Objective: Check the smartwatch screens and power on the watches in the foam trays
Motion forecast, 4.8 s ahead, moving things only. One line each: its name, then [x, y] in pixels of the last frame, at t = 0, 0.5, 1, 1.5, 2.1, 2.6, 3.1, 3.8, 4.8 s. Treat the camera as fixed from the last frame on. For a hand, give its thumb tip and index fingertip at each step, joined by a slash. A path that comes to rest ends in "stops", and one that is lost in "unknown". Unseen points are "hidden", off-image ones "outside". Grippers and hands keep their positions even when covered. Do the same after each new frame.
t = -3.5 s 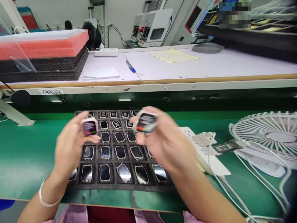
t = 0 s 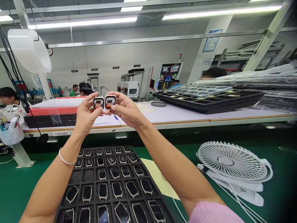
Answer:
silver square smartwatch: [98, 103] [102, 159] [102, 171] stops
silver square smartwatch: [110, 102] [111, 159] [110, 171] [112, 171] stops
left hand: [105, 108]/[99, 94] [107, 164]/[103, 152] [107, 172]/[103, 165] [106, 172]/[104, 166] [104, 168]/[101, 164] [102, 165]/[102, 165] [103, 165]/[103, 167] [104, 169]/[102, 165] [106, 172]/[103, 165]
right hand: [110, 108]/[108, 95] [111, 166]/[109, 153] [110, 172]/[108, 166] [111, 173]/[109, 167] [113, 171]/[110, 165] [113, 170]/[110, 164] [112, 169]/[111, 166] [112, 171]/[111, 164] [113, 174]/[111, 166]

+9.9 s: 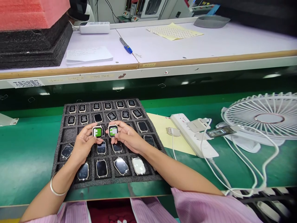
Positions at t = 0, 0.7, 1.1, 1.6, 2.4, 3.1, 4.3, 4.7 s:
silver square smartwatch: [97, 132] [97, 134] [97, 134] [98, 131] [98, 131] [95, 133] [69, 134] [69, 134]
left hand: [101, 135]/[97, 125] [98, 132]/[97, 126] [99, 132]/[97, 127] [100, 136]/[97, 123] [99, 136]/[97, 123] [102, 137]/[96, 127] [99, 130]/[97, 129] [105, 132]/[102, 131]
right hand: [114, 136]/[110, 125] [113, 136]/[110, 125] [114, 128]/[110, 126] [119, 118]/[111, 125] [119, 118]/[110, 126] [114, 132]/[109, 125] [108, 130]/[115, 126] [109, 133]/[111, 129]

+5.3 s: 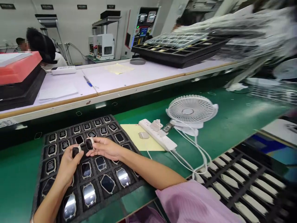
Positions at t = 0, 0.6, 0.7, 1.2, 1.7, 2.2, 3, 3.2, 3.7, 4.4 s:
silver square smartwatch: [90, 144] [89, 147] [89, 148] [89, 149] [89, 150] [89, 152] [88, 153] [89, 154] [89, 155] [93, 144]
left hand: [85, 149]/[78, 145] [81, 154]/[77, 146] [81, 153]/[77, 146] [80, 153]/[77, 146] [82, 155]/[79, 146] [83, 155]/[80, 147] [84, 158]/[81, 148] [85, 159]/[82, 149] [85, 157]/[81, 149] [81, 148]/[80, 141]
right hand: [92, 145]/[87, 143] [90, 151]/[85, 145] [90, 151]/[85, 145] [90, 152]/[85, 147] [91, 153]/[85, 147] [91, 154]/[85, 149] [89, 155]/[83, 147] [89, 155]/[84, 148] [89, 157]/[84, 149] [93, 145]/[90, 139]

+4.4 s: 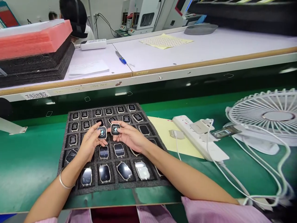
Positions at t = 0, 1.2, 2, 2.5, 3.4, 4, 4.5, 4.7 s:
silver square smartwatch: [102, 132] [103, 135] [105, 136] [106, 136] [104, 134] outside [87, 180] [92, 131]
silver square smartwatch: [116, 129] [114, 133] [115, 134] [115, 134] [114, 133] [112, 133] outside [126, 133]
left hand: [103, 130]/[101, 123] [106, 135]/[103, 130] [105, 133]/[105, 129] [106, 137]/[105, 130] [107, 135]/[104, 128] unknown
right hand: [116, 130]/[112, 123] [112, 137]/[109, 129] [112, 132]/[111, 130] [112, 136]/[111, 130] [112, 137]/[109, 127] [110, 142]/[106, 126] unknown

